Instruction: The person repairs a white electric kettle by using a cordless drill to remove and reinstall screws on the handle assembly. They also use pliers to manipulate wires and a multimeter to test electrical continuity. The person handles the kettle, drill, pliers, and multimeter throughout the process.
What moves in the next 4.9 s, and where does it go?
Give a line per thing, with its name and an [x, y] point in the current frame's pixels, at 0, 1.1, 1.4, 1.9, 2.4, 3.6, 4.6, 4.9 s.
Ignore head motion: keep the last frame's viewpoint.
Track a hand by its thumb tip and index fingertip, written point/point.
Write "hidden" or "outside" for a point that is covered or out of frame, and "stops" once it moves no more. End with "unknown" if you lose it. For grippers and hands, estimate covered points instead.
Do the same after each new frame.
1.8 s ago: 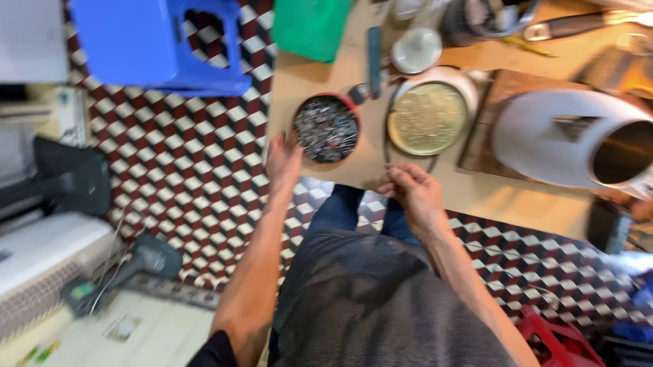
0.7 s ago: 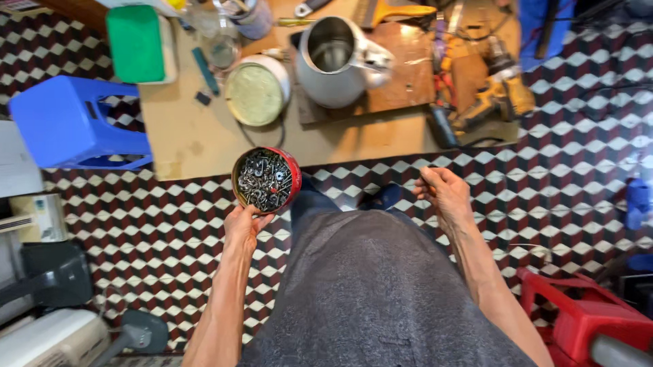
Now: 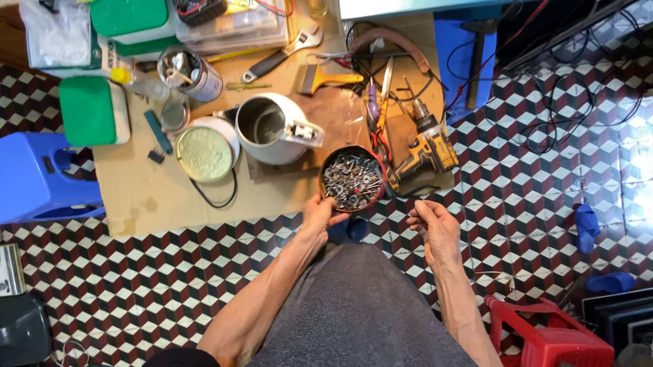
round red tin of screws: [353, 179] [341, 108] [347, 107] stops
left hand: [335, 200]/[337, 193] [353, 126]/[343, 121] [429, 77]/[429, 73] [401, 52]/[402, 59] [389, 56]/[393, 61] [353, 71]/[364, 76] outside/[413, 11] [415, 23]/[422, 38]
right hand: [420, 203]/[417, 203] [441, 100]/[435, 97] [449, 72]/[444, 72] outside outside [409, 39]/[408, 20] outside outside

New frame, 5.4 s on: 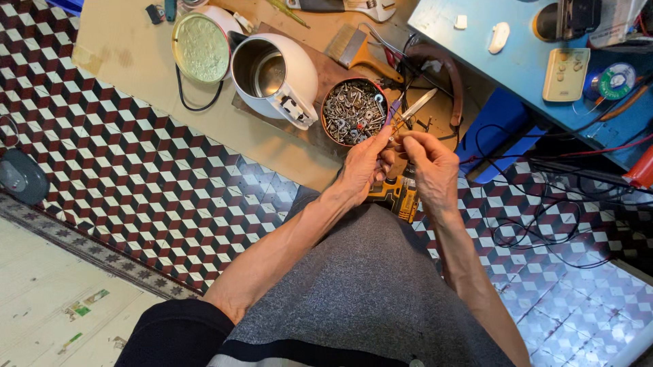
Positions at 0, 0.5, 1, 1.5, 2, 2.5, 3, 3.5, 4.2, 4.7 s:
left hand: [384, 131]/[394, 144] [370, 137]/[371, 154] [339, 154]/[341, 153] [355, 128]/[354, 118] [368, 118]/[363, 111] [377, 115]/[375, 103] [377, 115]/[376, 105] [383, 111]/[379, 106] stops
right hand: [409, 140]/[402, 136] [379, 147]/[377, 146] [411, 116]/[404, 115] [418, 123]/[412, 124] [419, 150]/[413, 152] [425, 156]/[419, 159] stops

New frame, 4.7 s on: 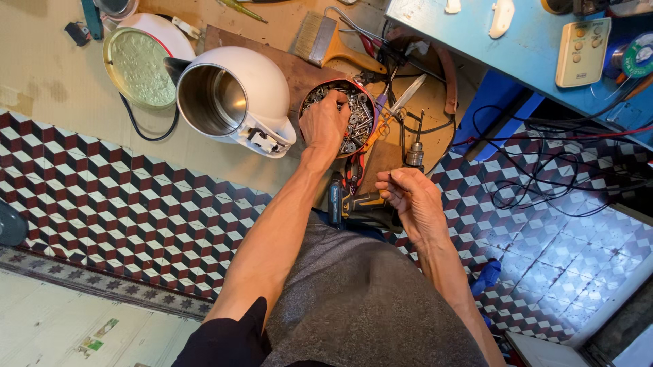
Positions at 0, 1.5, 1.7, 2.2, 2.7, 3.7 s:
small metal screw: hidden [380, 133] [382, 127] hidden hidden outside
left hand: [348, 107]/[342, 99] [336, 116]/[348, 115] [334, 120]/[347, 117] [339, 124]/[352, 120] [358, 116]/[364, 122] [340, 123]/[330, 104]
right hand: [399, 172]/[393, 172] [390, 144]/[381, 142] [389, 128]/[378, 125] [399, 123]/[382, 119] [513, 21]/[513, 22] [364, 143]/[366, 116]

